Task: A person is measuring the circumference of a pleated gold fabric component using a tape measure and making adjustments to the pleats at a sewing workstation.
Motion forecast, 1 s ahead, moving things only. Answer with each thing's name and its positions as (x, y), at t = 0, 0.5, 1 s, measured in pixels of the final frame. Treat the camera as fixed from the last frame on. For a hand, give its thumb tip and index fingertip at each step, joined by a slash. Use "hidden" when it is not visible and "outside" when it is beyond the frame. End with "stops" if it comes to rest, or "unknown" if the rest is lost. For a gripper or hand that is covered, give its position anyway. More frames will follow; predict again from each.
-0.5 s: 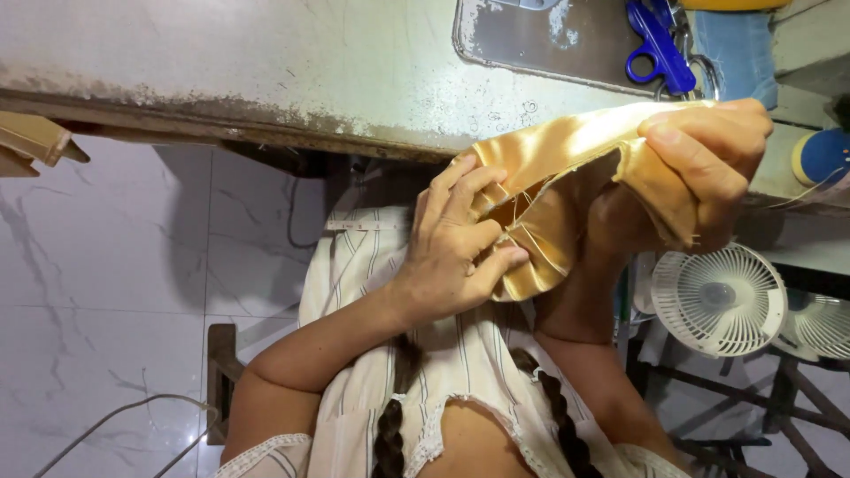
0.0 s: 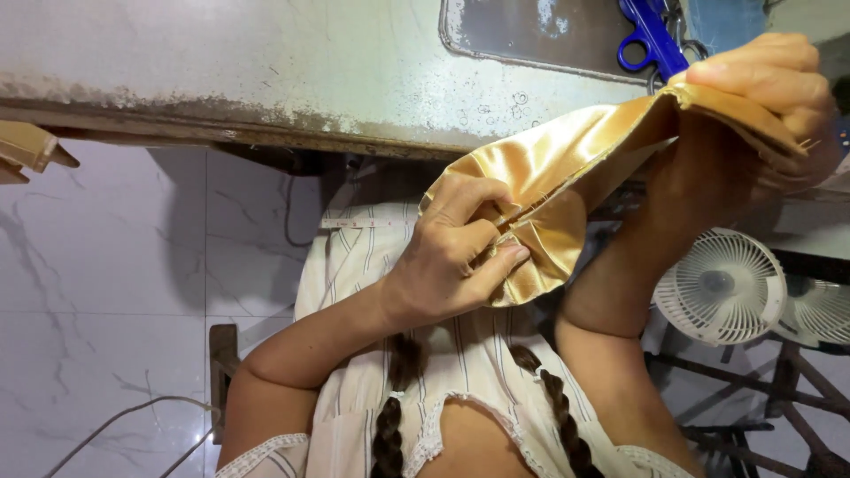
pleated gold satin fabric: (578, 157) (579, 155) (579, 131)
left hand: (525, 246)/(493, 245) (514, 253)/(483, 258) (490, 242)/(463, 257)
right hand: (706, 101)/(713, 104) (694, 112)/(720, 114) (710, 134)/(737, 130)

